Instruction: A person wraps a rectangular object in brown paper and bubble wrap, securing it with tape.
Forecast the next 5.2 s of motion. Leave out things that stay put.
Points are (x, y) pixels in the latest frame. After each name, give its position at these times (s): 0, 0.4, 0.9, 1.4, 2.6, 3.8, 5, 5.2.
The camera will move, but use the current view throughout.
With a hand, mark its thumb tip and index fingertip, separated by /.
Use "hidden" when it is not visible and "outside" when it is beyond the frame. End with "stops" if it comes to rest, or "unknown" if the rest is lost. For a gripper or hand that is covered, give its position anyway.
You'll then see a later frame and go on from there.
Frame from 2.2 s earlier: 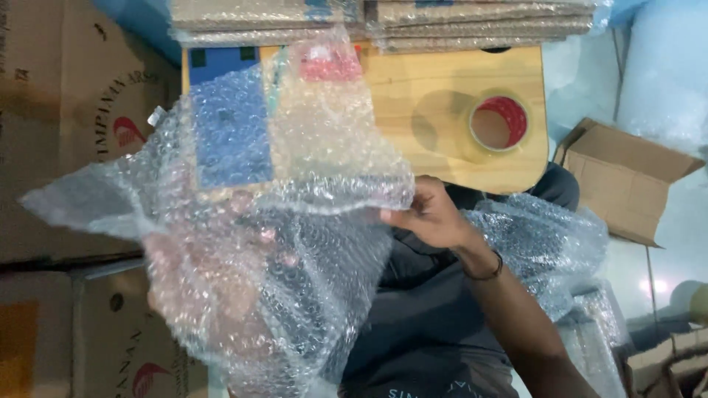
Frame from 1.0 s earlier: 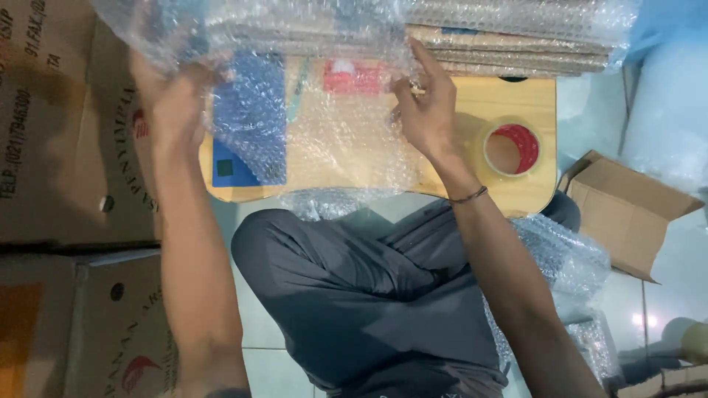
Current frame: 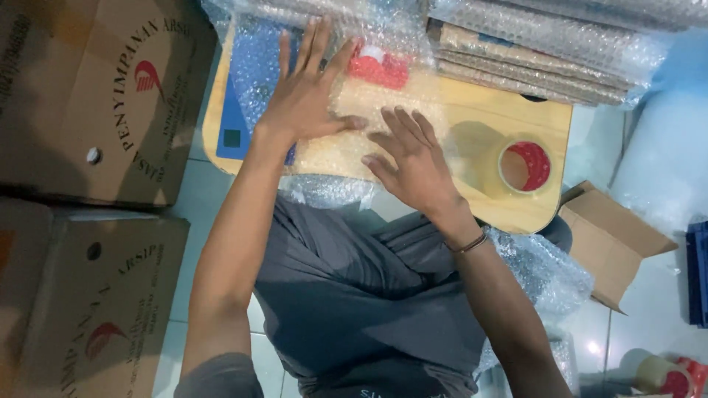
blue-backed rectangular mirror: (260, 94) (260, 94) (260, 94) (260, 94) (255, 98) (255, 95) (234, 113) (228, 116)
left hand: (360, 128)/(351, 41) (248, 105)/(222, 85) (291, 178)/(236, 110) (289, 164)/(241, 115) (297, 166)/(227, 118) (282, 165)/(229, 115) (258, 184)/(206, 135) (247, 184)/(198, 139)

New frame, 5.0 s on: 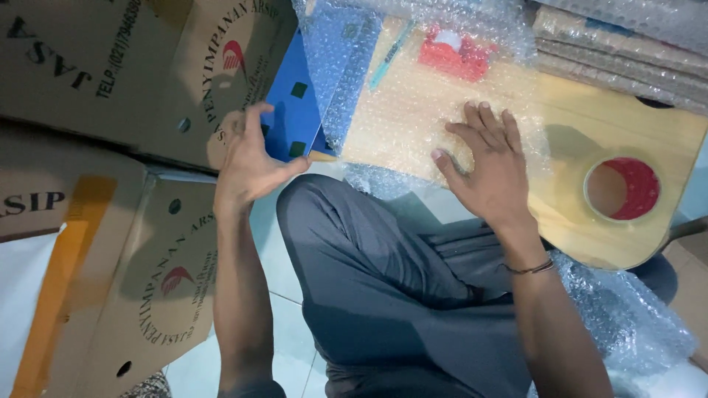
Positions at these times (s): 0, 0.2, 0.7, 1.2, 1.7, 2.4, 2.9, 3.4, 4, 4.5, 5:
blue-backed rectangular mirror: (300, 90) (294, 91) (251, 91) (218, 106) (350, 166) (387, 170) (355, 177) (225, 157) (256, 150) (254, 142) (264, 111)
blue-backed rectangular mirror: hidden hidden (264, 95) (236, 106) hidden hidden (408, 174) (478, 153) (502, 160) (524, 159) (529, 158)
left hand: (310, 163)/(270, 108) (300, 161)/(263, 110) (225, 181)/(236, 144) (223, 233)/(227, 159) (324, 291)/(311, 197) (354, 282)/(350, 208) (333, 298)/(343, 196) (255, 240)/(221, 183) (274, 222)/(232, 171) (275, 217)/(233, 166) (295, 183)/(248, 135)
right hand: (434, 154)/(449, 129) (434, 154)/(450, 129) (431, 154)/(446, 129) (453, 151)/(453, 142) (352, 224)/(363, 138) (390, 227)/(397, 143) (419, 224)/(415, 144) (474, 193)/(481, 126) (501, 196)/(512, 130) (523, 195)/(531, 134) (534, 192)/(525, 138)

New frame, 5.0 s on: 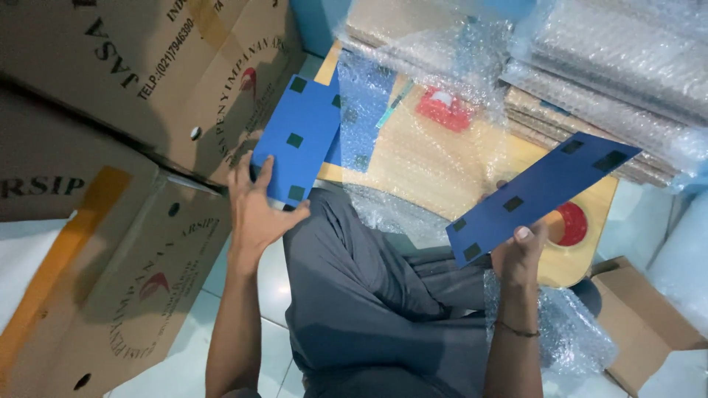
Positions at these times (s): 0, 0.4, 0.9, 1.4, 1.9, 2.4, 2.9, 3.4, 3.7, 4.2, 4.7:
clear bubble wrap sheet: (423, 122) (423, 122) (423, 122) (423, 122) (423, 122) (423, 122) (425, 128) (428, 123) (425, 98) (424, 104) (436, 107)
blue-backed rectangular mirror: (294, 140) (324, 117) (336, 116) (337, 121) (344, 116) (339, 109) (345, 115) stops
blue-backed rectangular mirror: (515, 202) (513, 201) (498, 204) (496, 204) (493, 207) (498, 207) (499, 206) (501, 195) (544, 190) (552, 208) (469, 176)
left hand: (309, 205)/(271, 159) (342, 175)/(305, 133) (357, 173)/(324, 132) (352, 178)/(325, 135) (367, 175)/(337, 128) (353, 168)/(341, 131) (357, 145)/(361, 153) (351, 99)/(350, 105) (338, 58)/(342, 59) (344, 66)/(332, 55) (417, 162)/(417, 143)
right hand: (519, 231)/(511, 186) (509, 227)/(518, 184) (493, 233)/(506, 187) (489, 233)/(507, 186) (489, 235)/(507, 188) (493, 239)/(502, 192) (500, 236)/(502, 191) (504, 226)/(502, 178) (562, 234)/(539, 165) (575, 255)/(565, 180) (464, 219)/(476, 180)

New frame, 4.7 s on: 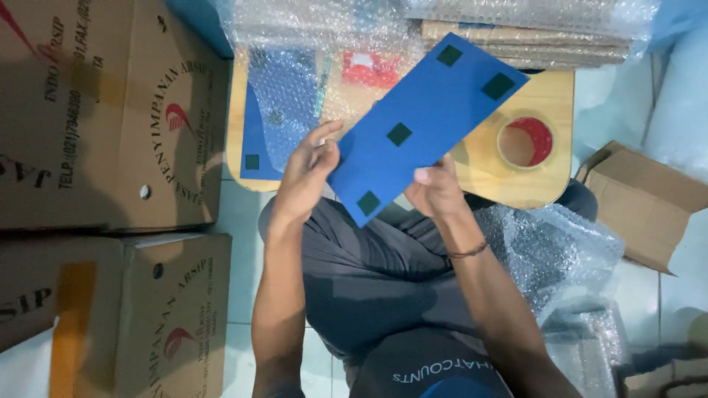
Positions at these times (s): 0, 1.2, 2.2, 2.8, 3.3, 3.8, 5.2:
clear bubble wrap sheet: (332, 77) (332, 77) (332, 77) (319, 90) (309, 101) (306, 102) (307, 113)
blue-backed rectangular mirror: (400, 134) (349, 127) (358, 133) (349, 137) (349, 147) stops
left hand: (336, 144)/(338, 122) (298, 123)/(295, 104) (349, 188)/(338, 160) (312, 198)/(305, 195) (303, 202)/(290, 205) (301, 203)/(300, 202) (299, 199)/(298, 199)
right hand: (417, 176)/(414, 133) (411, 176)/(418, 165) (401, 185)/(402, 149) (398, 172)/(397, 164) (397, 174)/(400, 169) (396, 177)/(399, 169) (395, 195)/(398, 175)

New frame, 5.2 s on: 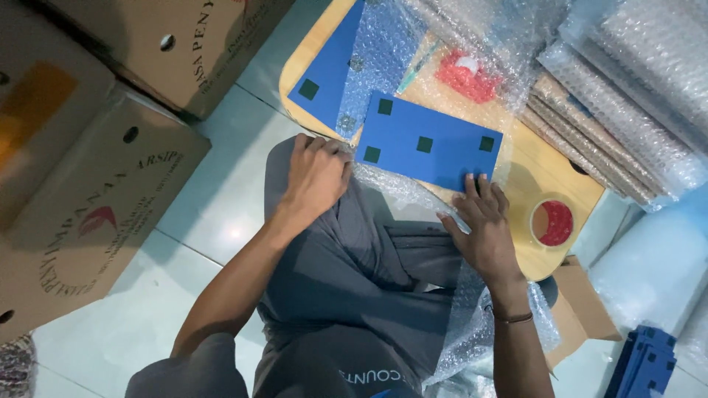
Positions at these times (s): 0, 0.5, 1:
left hand: (349, 163)/(347, 161) (343, 165)/(341, 167) (313, 184)/(312, 195)

